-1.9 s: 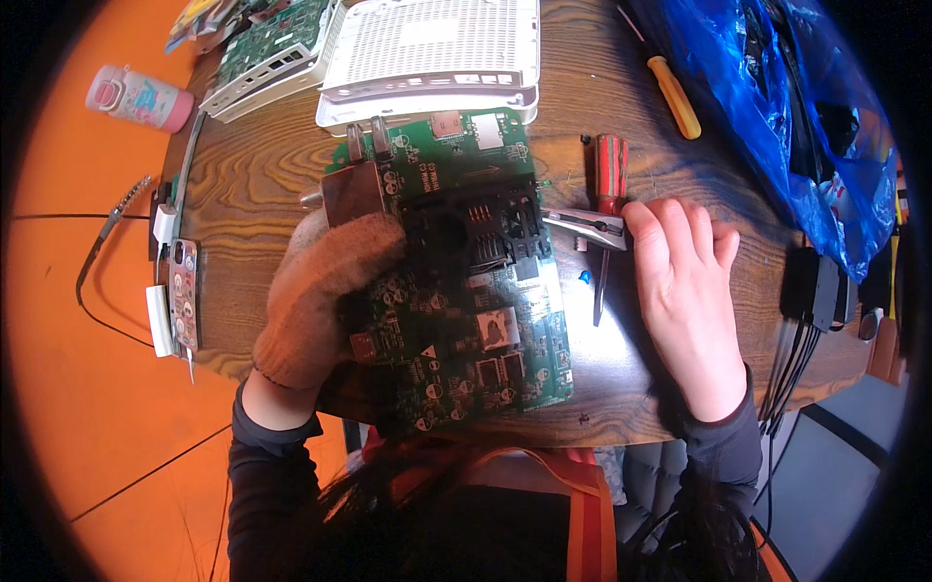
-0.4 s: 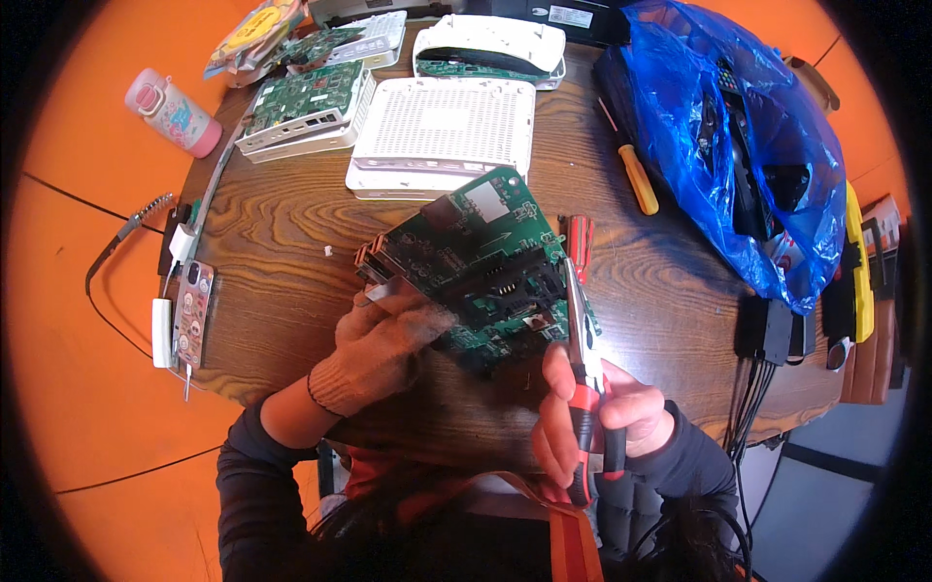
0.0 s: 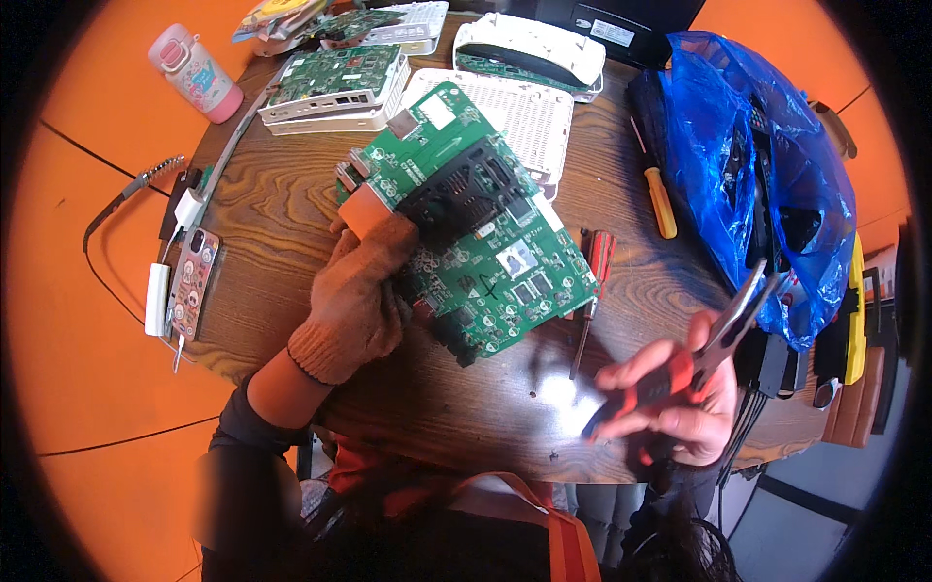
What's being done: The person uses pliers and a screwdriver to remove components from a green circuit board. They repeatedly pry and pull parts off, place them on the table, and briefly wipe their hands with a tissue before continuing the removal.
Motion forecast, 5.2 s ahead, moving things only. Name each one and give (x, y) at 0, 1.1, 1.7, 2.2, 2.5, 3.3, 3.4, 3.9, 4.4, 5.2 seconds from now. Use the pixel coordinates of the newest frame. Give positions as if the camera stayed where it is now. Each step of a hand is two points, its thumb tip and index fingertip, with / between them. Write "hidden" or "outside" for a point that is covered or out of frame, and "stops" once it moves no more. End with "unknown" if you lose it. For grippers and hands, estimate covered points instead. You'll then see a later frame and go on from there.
green circuit board with black card slot: (466, 226) (470, 277) (471, 303) (451, 326) (451, 333) (455, 340) (458, 340) (448, 335) (455, 340) (450, 332)
red and black needle-nose pliers: (696, 367) (650, 300) (613, 302) (613, 314) (607, 311) (597, 304) (598, 304) (607, 343) (609, 327) (607, 317)
left hand: (403, 231)/(408, 192) (418, 241)/(433, 220) (417, 263)/(437, 241) (401, 248)/(426, 245) (406, 249)/(436, 249) (390, 263)/(436, 252) (403, 242)/(454, 236) (368, 246)/(413, 239) (412, 270)/(433, 262) (392, 249)/(440, 253)
right hand: (668, 412)/(691, 323) (651, 323)/(645, 267) (637, 328)/(614, 278) (631, 324)/(614, 293) (634, 317)/(611, 285) (628, 304)/(604, 283) (629, 302)/(602, 282) (613, 354)/(600, 328) (644, 327)/(616, 296) (639, 324)/(623, 286)

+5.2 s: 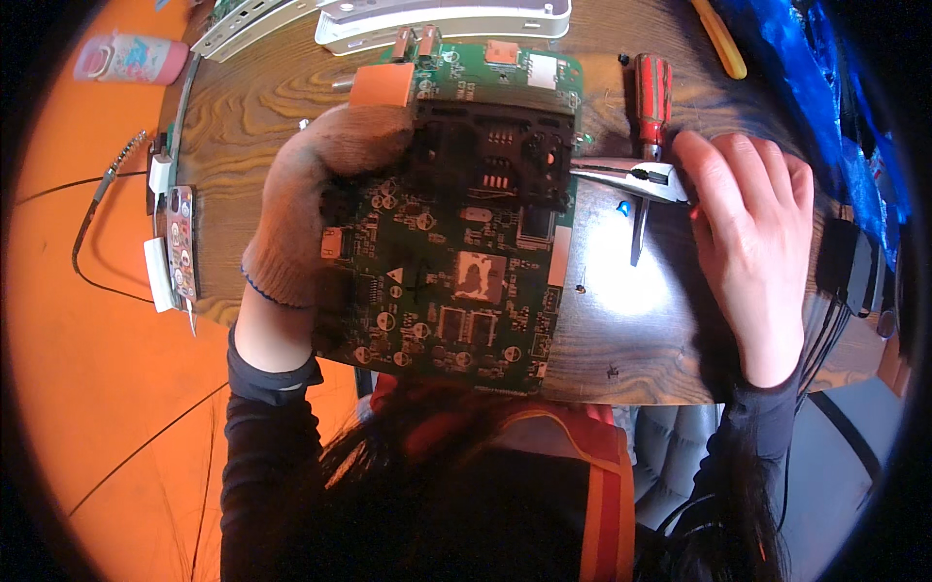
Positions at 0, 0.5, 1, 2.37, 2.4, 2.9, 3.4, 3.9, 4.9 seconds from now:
green circuit board with black card slot: (451, 218) (460, 193) (468, 195) (488, 211) (492, 214) (488, 192) (482, 199) (464, 228) (491, 206)
red and black needle-nose pliers: (673, 182) (668, 203) (675, 286) (722, 161) (719, 161) (736, 167) (706, 179) (687, 203) (693, 274)
left hand: (345, 126)/(417, 113) (373, 138)/(420, 109) (369, 188)/(389, 148) (421, 178)/(449, 140) (423, 185)/(451, 146) (433, 145)/(463, 112) (423, 154)/(439, 117) (363, 147)/(405, 118) (400, 235)/(439, 168)
right hand: (716, 194)/(692, 138) (676, 221)/(683, 196) (647, 309)/(663, 298) (766, 181)/(753, 132) (763, 179)/(750, 132) (776, 184)/(760, 130) (726, 182)/(720, 144) (703, 216)/(709, 170) (652, 334)/(676, 303)

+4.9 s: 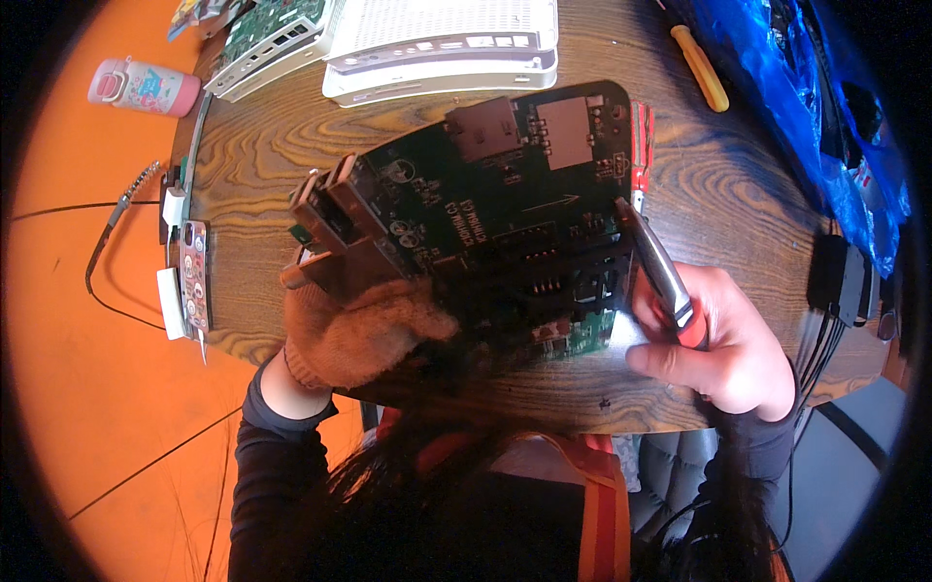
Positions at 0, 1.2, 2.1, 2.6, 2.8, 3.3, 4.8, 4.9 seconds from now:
green circuit board with black card slot: (488, 255) (489, 274) (472, 277) (474, 288) (493, 305) (488, 279) (489, 215) (482, 206)
red and black needle-nose pliers: (679, 306) (680, 220) (674, 234) (669, 289) (671, 296) (708, 241) (770, 217) (767, 214)
left hand: (407, 282)/(441, 220) (420, 212)/(437, 187) (396, 224)/(419, 185) (387, 348)/(425, 271) (400, 360)/(438, 272) (427, 341)/(443, 262) (377, 203)/(410, 138) (378, 201)/(387, 137)
right hand: (641, 364)/(662, 334) (698, 238)/(690, 193) (698, 242)/(695, 207) (653, 284)/(659, 270) (649, 312)/(657, 296) (692, 211)/(705, 201) (736, 197)/(721, 226) (730, 195)/(718, 219)

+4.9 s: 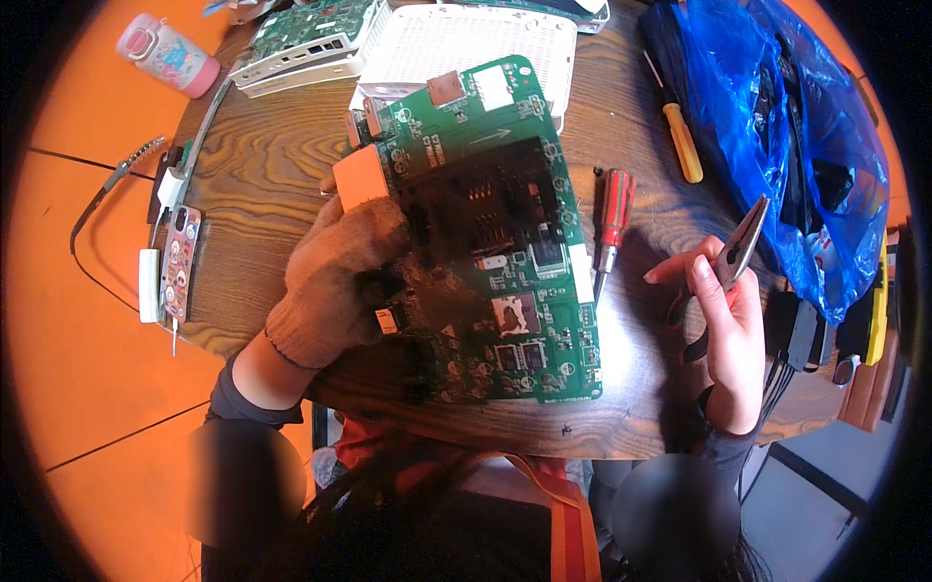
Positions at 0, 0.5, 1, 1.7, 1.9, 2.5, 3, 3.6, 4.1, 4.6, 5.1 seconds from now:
green circuit board with black card slot: (478, 244) (474, 236) (479, 248) (466, 328) (451, 316) (456, 293) (466, 244) (471, 212) (469, 176) (472, 181) (474, 223)
red and black needle-nose pliers: (722, 272) (688, 247) (670, 274) (640, 333) (664, 329) (699, 289) (723, 232) (723, 234) (711, 247) (686, 230) (684, 220)
left hand: (391, 226)/(402, 168) (418, 246)/(426, 166) (391, 213)/(407, 175) (429, 242)/(448, 215) (415, 250)/(440, 241) (361, 219)/(413, 203) (355, 195)/(413, 166) (376, 173)/(410, 145) (356, 151)/(406, 126) (358, 153)/(403, 122) (405, 221)/(415, 190)
right hand: (690, 255)/(678, 275) (674, 268)/(689, 227) (660, 303)/(656, 249) (649, 376)/(612, 329) (673, 376)/(631, 323) (709, 308)/(677, 247) (704, 257)/(731, 200) (698, 251)/(730, 196) (682, 258)/(690, 220) (666, 259)/(664, 224) (665, 254)/(663, 222)

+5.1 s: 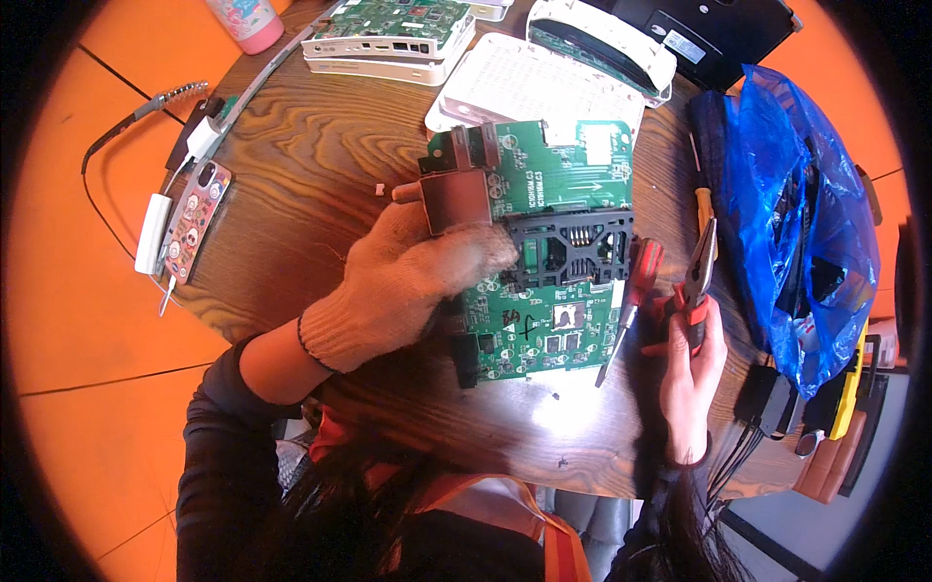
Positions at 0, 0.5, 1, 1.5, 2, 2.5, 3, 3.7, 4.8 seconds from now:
green circuit board with black card slot: (539, 262) (540, 246) (568, 313) (577, 329) (577, 324) (570, 311) (575, 321) (492, 194) (545, 247)
red and black needle-nose pliers: (695, 291) (691, 292) (695, 273) (686, 278) (688, 278) (688, 270) (682, 273) (712, 284) (683, 290)
red-handled screwdriver: (635, 301) (635, 301) (635, 301) (635, 301) (635, 301) (635, 301) (635, 301) (635, 301) (783, 269)
left hand: (479, 246)/(487, 218) (476, 281)/(492, 255) (535, 342)/(560, 254) (521, 334)/(576, 256) (516, 324)/(565, 264) (526, 344)/(578, 252) (524, 321)/(572, 255) (433, 165)/(459, 145) (510, 263)/(525, 238)
right hand: (672, 318)/(677, 290) (668, 317)/(675, 289) (669, 318)/(677, 291) (667, 320)/(678, 293) (666, 320)/(676, 295) (665, 320)/(673, 296) (663, 322)/(672, 300) (679, 303)/(714, 288) (837, 273)/(824, 242)

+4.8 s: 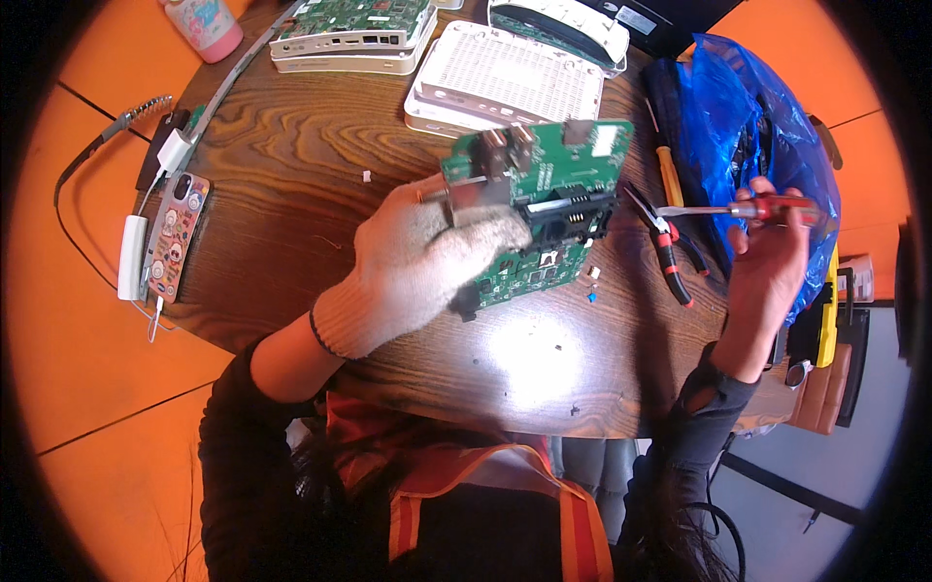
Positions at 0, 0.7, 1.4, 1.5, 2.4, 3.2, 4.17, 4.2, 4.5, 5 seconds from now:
green circuit board with black card slot: (533, 211) (550, 198) (549, 195) (547, 202) (538, 148) (514, 181) (509, 186) (510, 187) (500, 201) (479, 176)
red-handled screwdriver: (746, 210) (721, 181) (681, 175) (687, 206) (652, 90) hidden (736, 204) (716, 192) hidden hidden
left hand: (503, 229)/(513, 205) (505, 256)/(517, 201) (489, 241)/(494, 193) (501, 232)/(505, 170) (529, 212)/(513, 109) (484, 219)/(487, 145) (479, 176)/(489, 140) (473, 170)/(488, 138) (469, 175)/(484, 150) (433, 107)/(456, 120)
right hand: (797, 210)/(782, 184) (810, 213)/(831, 115) (699, 138)/(768, 78) (714, 150)/(797, 112) (615, 58)/(694, 20) (739, 103)/(658, 192) unknown

